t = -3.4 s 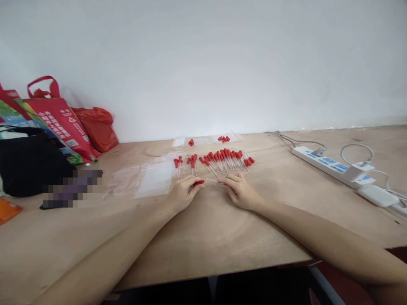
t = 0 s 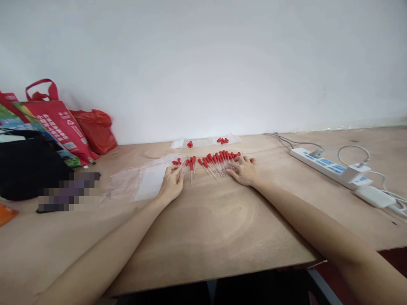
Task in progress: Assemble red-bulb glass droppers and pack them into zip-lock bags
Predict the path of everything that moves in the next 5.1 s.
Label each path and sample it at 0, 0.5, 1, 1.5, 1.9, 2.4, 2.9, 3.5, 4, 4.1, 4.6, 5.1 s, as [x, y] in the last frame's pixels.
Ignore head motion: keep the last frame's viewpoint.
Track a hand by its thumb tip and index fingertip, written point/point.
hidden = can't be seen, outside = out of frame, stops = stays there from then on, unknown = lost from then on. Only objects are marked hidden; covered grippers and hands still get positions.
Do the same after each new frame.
red-bulb glass dropper: hidden hidden hidden hidden hidden hidden hidden [165, 162] [197, 182] [197, 183] [199, 184] [202, 190]
left hand: [182, 175]/[184, 168] [189, 179]/[188, 173] [189, 180]/[188, 173] [189, 180]/[189, 172] [188, 180]/[188, 173] [185, 178]/[184, 172] [174, 162]/[176, 162] [163, 165]/[167, 162] [201, 185]/[201, 184] [201, 185]/[201, 184] [200, 186]/[203, 186] [204, 192]/[205, 193]
right hand: [228, 170]/[227, 166] [226, 169]/[229, 165] [230, 167]/[231, 164] [228, 169]/[227, 165] [229, 167]/[229, 166] [229, 163]/[230, 164] [232, 165]/[233, 166] [236, 174]/[239, 179] [217, 184]/[212, 183] [217, 186]/[212, 186] [216, 189]/[213, 190] [220, 188]/[215, 190]

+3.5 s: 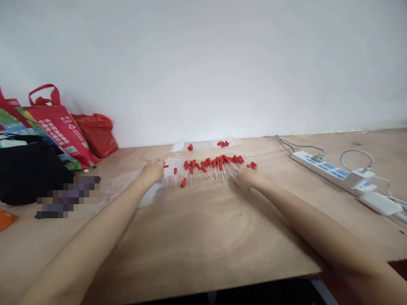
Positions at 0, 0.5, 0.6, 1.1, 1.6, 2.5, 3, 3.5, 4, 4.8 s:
red-bulb glass dropper: [165, 166] [197, 186] [197, 187] [199, 189] [202, 195] [203, 192] hidden hidden hidden hidden
clear zip-lock bag: hidden hidden hidden hidden hidden hidden hidden hidden [150, 184] [184, 209]
left hand: [164, 168]/[167, 166] [201, 190]/[201, 189] [201, 190]/[201, 189] [201, 191]/[204, 191] [204, 197]/[206, 198] [203, 195]/[207, 190] [197, 185]/[189, 170] [199, 171]/[197, 164] [154, 176]/[146, 175] [188, 189]/[189, 179]
right hand: [237, 178]/[240, 183] [218, 189]/[213, 188] [218, 191]/[213, 190] [216, 194]/[214, 195] [220, 193]/[215, 195] [216, 197]/[215, 204] [231, 167]/[229, 164] [221, 166]/[221, 165] [218, 191]/[216, 165] [217, 191]/[216, 189]

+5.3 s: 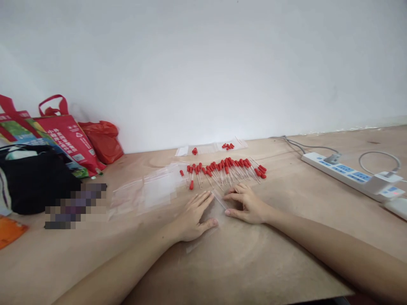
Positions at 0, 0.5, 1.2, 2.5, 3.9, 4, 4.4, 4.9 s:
clear zip-lock bag: [205, 218] [206, 216] [207, 211] [214, 212] [215, 207] stops
red-bulb glass dropper: hidden hidden hidden hidden [232, 194] [228, 200] [226, 200] [226, 204]
left hand: [216, 223]/[215, 196] [216, 223]/[219, 195] [206, 219]/[211, 196] [210, 223]/[214, 200] [211, 218]/[211, 198] [211, 217]/[211, 199] [209, 216]/[210, 199] [207, 218]/[211, 205]
right hand: [227, 215]/[222, 201] [234, 241]/[218, 219] [235, 242]/[212, 215] [223, 160]/[223, 161] [234, 195]/[237, 192] [230, 203]/[233, 198] [229, 203]/[231, 198] [235, 195]/[237, 199]

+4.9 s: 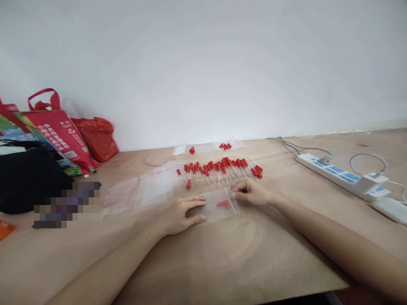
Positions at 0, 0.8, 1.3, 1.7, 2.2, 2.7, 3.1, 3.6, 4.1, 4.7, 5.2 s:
red-bulb glass dropper: hidden [225, 156] [254, 169] [238, 183] [225, 194] [222, 201] stops
red-bulb glass dropper: hidden hidden hidden hidden hidden hidden [220, 162] [252, 165] [248, 177] [224, 195] [223, 200]
right hand: [232, 194]/[234, 199] [224, 159]/[227, 162] [248, 171]/[254, 164] [238, 181]/[241, 181] [225, 194]/[230, 193] [227, 175]/[227, 173] [218, 166]/[219, 167] [252, 158]/[251, 158] [248, 173]/[251, 174] [226, 191]/[230, 191] [230, 178]/[232, 176]

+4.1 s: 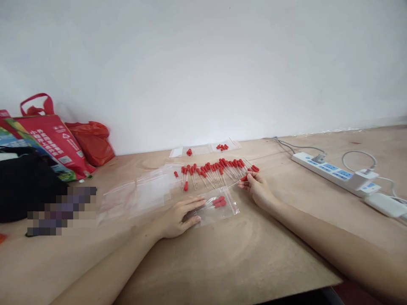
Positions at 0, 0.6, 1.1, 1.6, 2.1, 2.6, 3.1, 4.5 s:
red-bulb glass dropper: [245, 178] [221, 196] [220, 201] [220, 201] [220, 201] hidden hidden hidden
red-bulb glass dropper: hidden hidden hidden hidden [248, 174] [232, 185] [220, 198] [221, 199]
right hand: [245, 174]/[248, 174] [224, 192]/[228, 192] [228, 179]/[230, 177] unknown

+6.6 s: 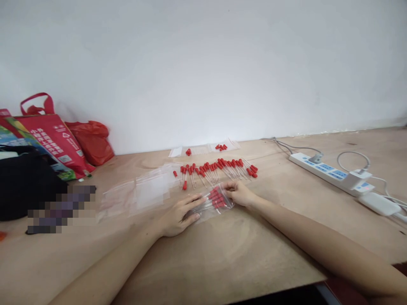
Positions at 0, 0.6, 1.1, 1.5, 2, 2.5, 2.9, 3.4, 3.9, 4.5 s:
clear zip-lock bag: [212, 203] [217, 202] [267, 161] [267, 165] [266, 170] stops
clear zip-lock bag: hidden hidden hidden [146, 186] [201, 201] [216, 206] stops
left hand: [198, 215]/[206, 200] [198, 214]/[206, 198] [163, 190]/[155, 192] [157, 182]/[158, 188] [196, 190]/[197, 183] [204, 202]/[204, 196] [208, 205]/[201, 200] [206, 205]/[204, 199] [207, 210]/[205, 218] [190, 190]/[187, 191]
right hand: [219, 194]/[218, 191] [217, 190]/[222, 190] [274, 159]/[273, 158] unknown

